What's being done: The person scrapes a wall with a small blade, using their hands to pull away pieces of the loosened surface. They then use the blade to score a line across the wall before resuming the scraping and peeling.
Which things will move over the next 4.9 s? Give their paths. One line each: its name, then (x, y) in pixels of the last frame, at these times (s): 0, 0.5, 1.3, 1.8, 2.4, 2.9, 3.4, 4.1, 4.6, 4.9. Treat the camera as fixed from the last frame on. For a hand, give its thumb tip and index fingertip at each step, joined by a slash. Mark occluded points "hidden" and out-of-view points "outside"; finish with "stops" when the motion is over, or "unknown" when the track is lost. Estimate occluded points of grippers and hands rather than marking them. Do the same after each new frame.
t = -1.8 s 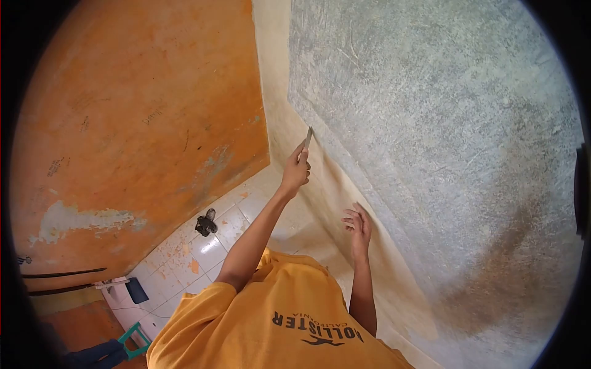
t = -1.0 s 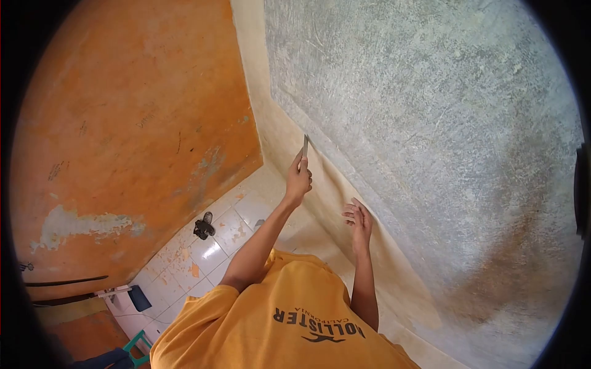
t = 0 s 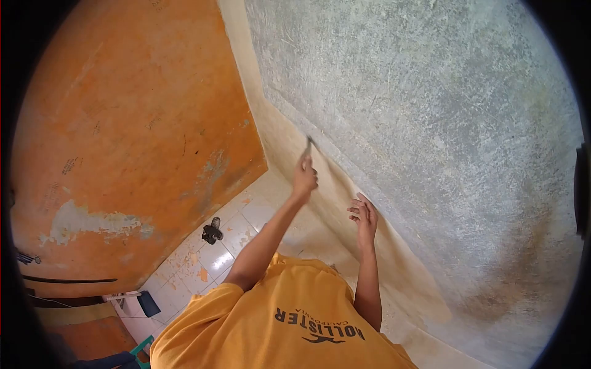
small scraper knife with pale handle: (307, 151) (310, 153) (320, 157) (315, 154) (284, 128) (285, 135) (329, 213) (361, 230) (384, 231) (379, 228)
left hand: (310, 156)/(309, 151) (310, 161)/(312, 155) (321, 166)/(322, 161) (316, 160)/(316, 155) (286, 131)/(287, 128) (283, 142)/(286, 141) (323, 212)/(323, 206) (355, 245)/(358, 237) (385, 246)/(382, 232) (383, 237)/(378, 225)
right hand: (362, 202)/(358, 195) (365, 206)/(361, 198) (361, 209)/(357, 201) (359, 210)/(355, 202) (347, 192)/(343, 186) (333, 183)/(329, 179) (328, 219)/(327, 216) (387, 270)/(385, 261) (405, 280)/(404, 269) (426, 287)/(422, 275)

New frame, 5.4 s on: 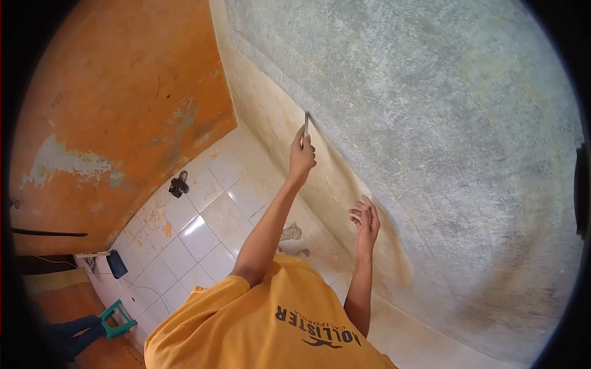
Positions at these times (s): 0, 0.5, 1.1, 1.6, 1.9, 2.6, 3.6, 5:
small scraper knife with pale handle: (306, 126) (308, 132) (303, 125) (297, 117) (299, 119) (293, 114) (298, 118) (292, 112)
left hand: (309, 134)/(307, 126) (310, 141)/(308, 132) (306, 136)/(305, 128) (298, 123)/(297, 117) (301, 126)/(299, 121) (294, 122)/(294, 116) (298, 126)/(300, 121) (296, 120)/(296, 115)
right hand: (366, 206)/(363, 197) (347, 188)/(344, 179) (348, 177)/(345, 169) (351, 168)/(346, 163) (351, 168)/(346, 162) (351, 166)/(345, 162) (351, 173)/(349, 167) (348, 173)/(346, 167)

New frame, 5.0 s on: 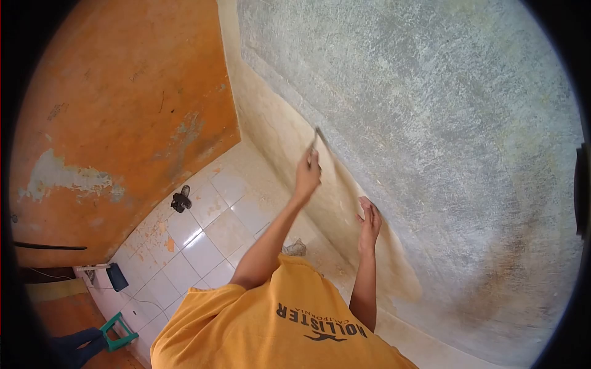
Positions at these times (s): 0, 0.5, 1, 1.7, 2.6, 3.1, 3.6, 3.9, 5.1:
small scraper knife with pale handle: (314, 143) (303, 129) (309, 136) (305, 128) (341, 176) (338, 173) (326, 158) (334, 169) (350, 212)
left hand: (318, 153)/(316, 145) (307, 139)/(305, 133) (309, 146)/(309, 138) (306, 136)/(304, 130) (344, 184)/(339, 173) (338, 185)/(335, 176) (328, 168)/(324, 159) (337, 180)/(332, 168) (342, 219)/(340, 214)
right hand: (368, 205)/(364, 198) (365, 202)/(361, 194) (365, 203)/(361, 196) (374, 214)/(370, 207) (380, 225)/(374, 218) (378, 226)/(372, 218) (373, 226)/(367, 218) (379, 223)/(373, 215) (357, 222)/(351, 215)

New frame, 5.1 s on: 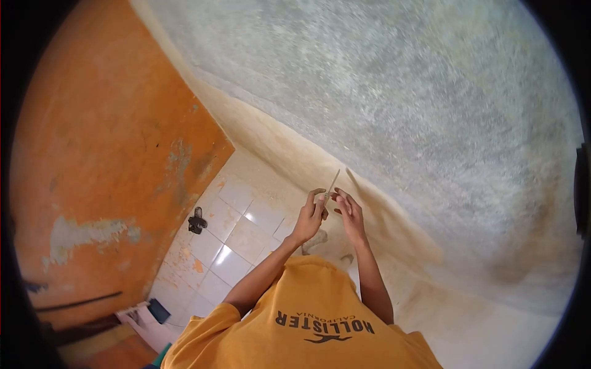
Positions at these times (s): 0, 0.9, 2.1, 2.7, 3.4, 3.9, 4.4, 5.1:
small scraper knife with pale handle: (331, 187) (390, 232) (389, 215) (388, 216) (381, 207) (380, 208) (387, 213) (397, 223)
left hand: (323, 198)/(323, 192) (326, 209)/(329, 204) (327, 169)/(333, 138) (348, 165)/(343, 132) stops
right hand: (340, 196)/(335, 190) (385, 238)/(387, 229) (383, 214)/(381, 210) (376, 212)/(376, 207) (369, 204)/(373, 202) (373, 208)/(373, 203) (379, 213)/(380, 208) (389, 221)/(386, 215)

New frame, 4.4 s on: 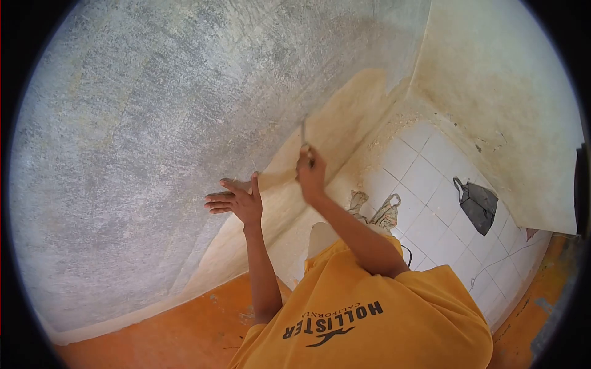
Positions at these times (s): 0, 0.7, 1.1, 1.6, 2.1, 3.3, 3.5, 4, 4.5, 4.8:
small scraper knife with pale handle: (304, 138) (314, 129) (303, 139) (307, 135) (313, 130) (311, 131) (312, 132) stops
right hand: (302, 148)/(300, 145) (310, 138)/(305, 140) (305, 144)/(300, 145) (306, 141)/(302, 143) (312, 137)/(308, 140) (309, 140)/(303, 141) (308, 142)/(304, 142) (308, 140)/(303, 142) (315, 134)/(309, 136) (314, 135)/(308, 137)

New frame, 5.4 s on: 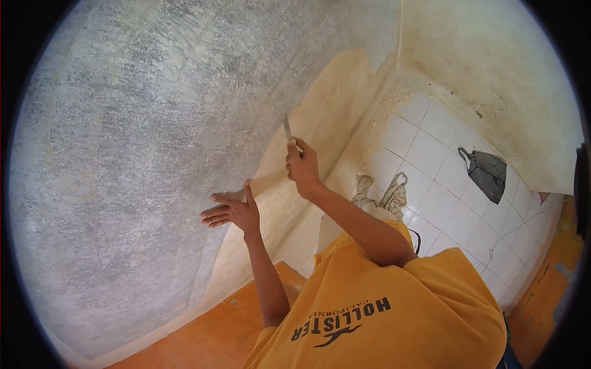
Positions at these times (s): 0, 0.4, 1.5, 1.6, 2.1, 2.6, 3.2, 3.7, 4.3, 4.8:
small scraper knife with pale handle: (289, 133) (294, 129) (293, 125) (303, 120) (298, 121) (294, 127) (293, 127) (293, 127) (299, 121) (303, 119)
right hand: (291, 139)/(287, 139) (291, 140)/(290, 138) (291, 134)/(293, 129) (303, 127)/(299, 124) (294, 130)/(294, 127) (293, 133)/(293, 130) (292, 132)/(287, 137) (294, 132)/(292, 134) (299, 128)/(295, 128) (303, 124)/(298, 125)

